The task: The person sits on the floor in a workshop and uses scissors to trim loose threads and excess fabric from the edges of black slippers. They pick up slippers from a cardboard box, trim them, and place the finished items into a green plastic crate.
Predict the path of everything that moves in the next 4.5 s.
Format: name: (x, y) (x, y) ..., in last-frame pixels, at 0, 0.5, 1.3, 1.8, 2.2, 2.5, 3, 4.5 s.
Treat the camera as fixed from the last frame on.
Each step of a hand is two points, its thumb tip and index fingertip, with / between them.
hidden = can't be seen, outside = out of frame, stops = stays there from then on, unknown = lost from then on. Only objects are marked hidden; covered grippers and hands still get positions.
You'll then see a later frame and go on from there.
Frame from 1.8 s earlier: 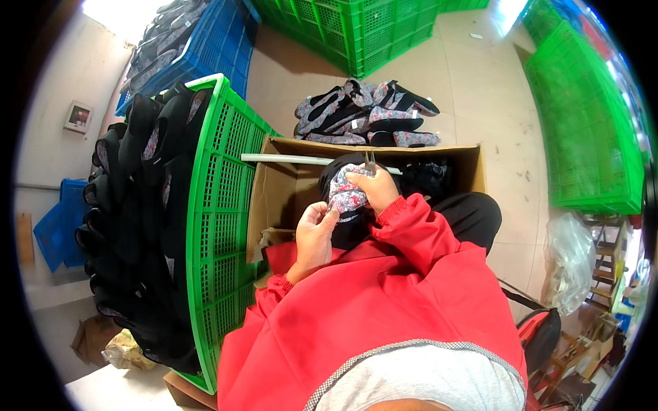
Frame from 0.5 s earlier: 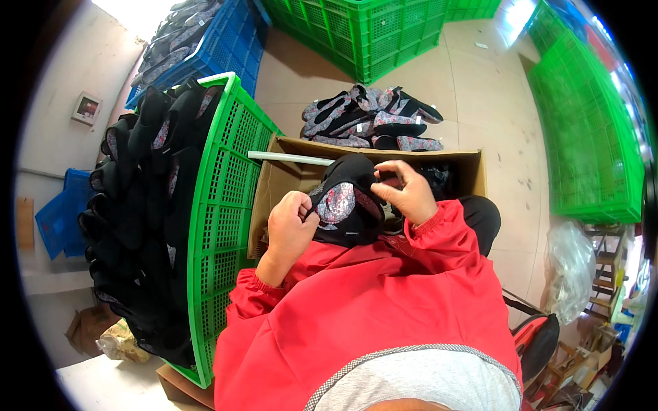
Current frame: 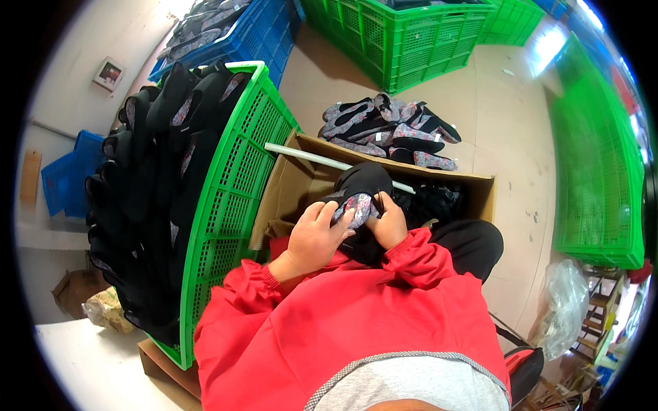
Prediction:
black slipper with floral lining: (358, 220) (354, 203) (349, 205) (342, 212) (348, 221) (336, 217) (346, 237) (341, 214)
small thread scissors: (378, 204) (373, 199) (377, 204) (385, 210) (379, 218) (399, 212) (404, 211) (406, 220)
left hand: (347, 233)/(351, 212) (344, 177)/(341, 172) (333, 180)/(337, 172) (300, 165)/(328, 151) (327, 188)/(343, 156) (322, 191)/(320, 158) (343, 244)/(333, 215) (306, 183)/(295, 169)
right hand: (363, 215)/(371, 205) (363, 209)/(368, 202) (359, 214)/(365, 208) (364, 228)/(369, 219) (360, 231)/(366, 227) (377, 226)/(385, 217) (384, 222)/(387, 212) (394, 221)/(396, 228)

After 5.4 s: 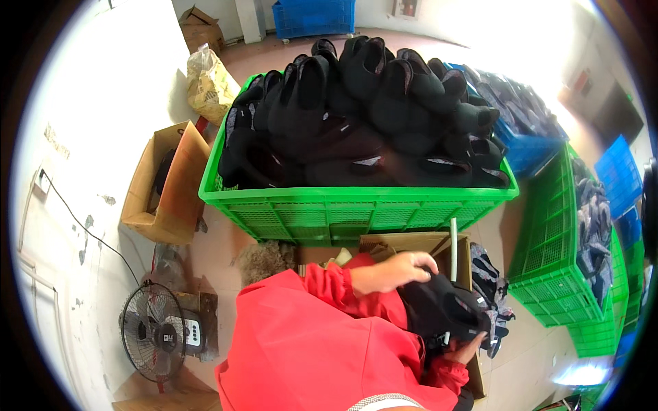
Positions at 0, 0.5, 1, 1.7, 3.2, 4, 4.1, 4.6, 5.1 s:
black slipper with floral lining: (444, 305) (248, 91) hidden hidden hidden hidden hidden hidden hidden
black slipper with floral lining: hidden hidden hidden hidden hidden (489, 325) (493, 318) (487, 313) (434, 328)
small thread scissors: (453, 346) (459, 343) (446, 347) (443, 354) (440, 345) (447, 346) (447, 344) (449, 354) (445, 357)
left hand: (427, 279)/(434, 275) (254, 113)/(245, 109) (256, 119)/(248, 112) (493, 291)/(507, 286) (476, 326)/(487, 322) (492, 297)/(497, 297) (504, 294)/(507, 295) (510, 301)/(511, 300) (452, 327)/(458, 327)
right hand: (483, 331)/(473, 323) (470, 338)/(469, 331) (451, 343)/(452, 337) (444, 347)/(444, 341) (445, 337)/(448, 331) (450, 341)/(454, 335) (449, 341)/(452, 335) (451, 347)/(453, 343) (443, 346)/(441, 345)

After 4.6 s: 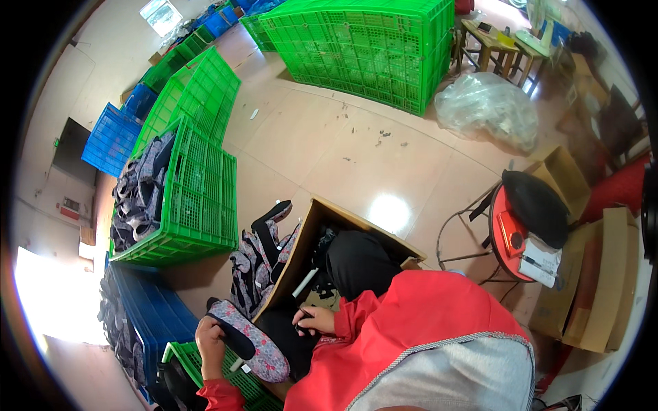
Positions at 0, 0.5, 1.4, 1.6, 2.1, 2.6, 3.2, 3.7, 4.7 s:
black slipper with floral lining: (248, 341) (296, 374) (304, 374) (305, 376) (306, 375) (308, 374) (310, 375) (310, 374) (305, 377)
small thread scissors: (305, 315) (308, 329) (298, 316) (297, 317) (309, 302) (313, 334) (303, 333) (302, 333) (309, 337)
left hand: (223, 332)/(221, 335) (281, 369)/(276, 368) (280, 343)/(282, 343) (292, 339)/(295, 343) (292, 335)/(294, 339) (291, 329)/(295, 333) (293, 329)/(297, 332) (293, 328)/(297, 331) (292, 353)/(292, 343)
right hand: (299, 324)/(295, 323) (302, 344)/(304, 340) (294, 325)/(293, 326) (290, 326)/(293, 328) (303, 306)/(307, 312) (305, 333)/(316, 335) (301, 332)/(308, 339) (301, 333)/(308, 337) (310, 335)/(313, 340)

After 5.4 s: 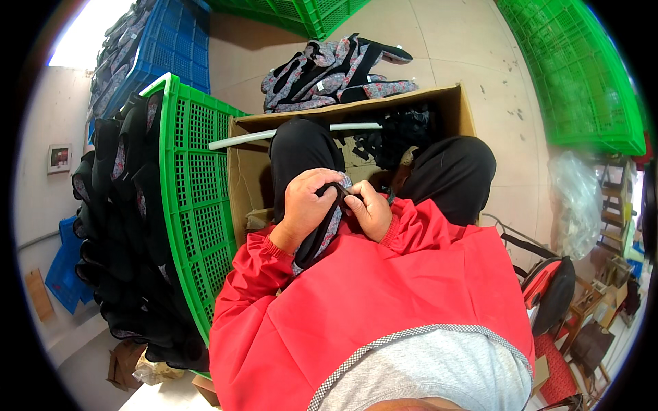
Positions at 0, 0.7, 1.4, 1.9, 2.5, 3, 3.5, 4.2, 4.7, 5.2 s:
black slipper with floral lining: (320, 226) (325, 222) (323, 221) (323, 228) (335, 220) (324, 220) stops
small thread scissors: (350, 192) (360, 155) (347, 156) (351, 161) (354, 159) (359, 164) (363, 162) (362, 197) (356, 193) (351, 191)
left hand: (328, 187)/(339, 177) (327, 204)/(318, 175) (318, 196)/(314, 185) (333, 202)/(338, 193) (329, 214)/(329, 212) (338, 210)/(327, 199) (341, 199)/(336, 204) stops
right hand: (347, 197)/(351, 196) (366, 160)/(359, 160) (333, 180)/(336, 163) (341, 181)/(344, 167) (341, 181)/(344, 167) (346, 187)/(350, 173) (350, 183)/(356, 170) (371, 195)/(370, 196) (364, 192)/(368, 191) (359, 192)/(365, 190)

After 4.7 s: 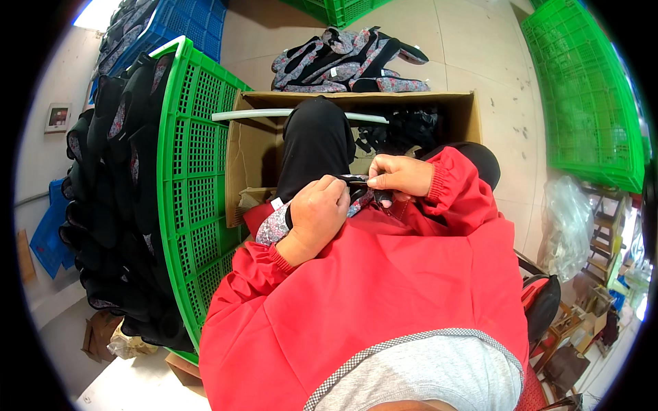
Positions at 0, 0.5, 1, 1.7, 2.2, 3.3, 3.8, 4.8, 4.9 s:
black slipper with floral lining: (321, 207) (321, 206) (321, 206) (331, 215) (323, 211) (359, 193) (369, 211) (326, 125) (348, 115)
small thread scissors: (361, 182) (356, 180) (357, 181) (391, 181) (387, 186) (389, 143) (379, 155) (426, 139) (433, 145)
left hand: (346, 189)/(341, 193) (345, 189)/(342, 193) (345, 189)/(342, 194) (353, 157)/(349, 158) (343, 179)/(345, 168) (345, 167)/(355, 153) (349, 187)/(378, 188) (238, 137)/(247, 130) (269, 134)/(277, 126)
right hand: (370, 182)/(373, 182) (365, 181)/(370, 180) (365, 182)/(370, 180) (387, 194)/(380, 183) (370, 196)/(371, 186) (391, 164)/(375, 151) (372, 179)/(361, 168) (397, 143)/(399, 133) (403, 144)/(408, 132)

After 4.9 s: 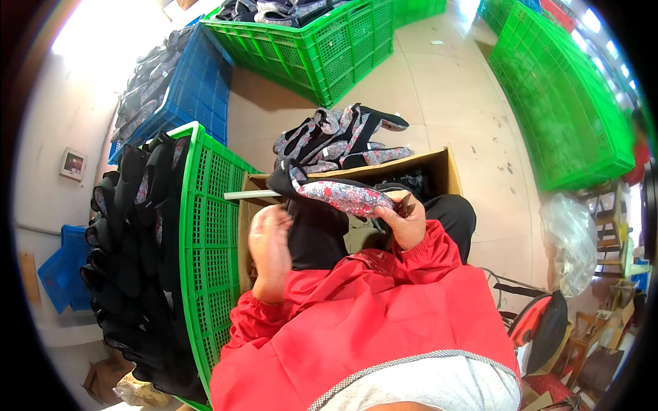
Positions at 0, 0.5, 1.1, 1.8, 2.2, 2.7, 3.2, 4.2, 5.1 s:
black slipper with floral lining: (331, 193) (369, 216) (338, 236) (334, 225) (328, 225) (318, 224) (317, 219) (313, 220) (311, 220)
small thread scissors: (402, 206) (400, 221) (342, 243) (321, 217) (324, 207) (327, 195) (330, 184) hidden hidden
left hand: (272, 212)/(278, 206) (349, 206)/(362, 206) (316, 232)/(316, 236) (307, 230)/(303, 227) (305, 232)/(303, 221) (310, 239)/(300, 228) (314, 235)/(305, 225) (302, 238)/(298, 235) (299, 232)/(295, 240)
right hand: (377, 210)/(380, 199) (386, 234)/(391, 212) (332, 256)/(338, 244) (318, 228)/(323, 213) (313, 218)/(314, 199) (309, 215)/(312, 202) (308, 199)/(310, 189) stops

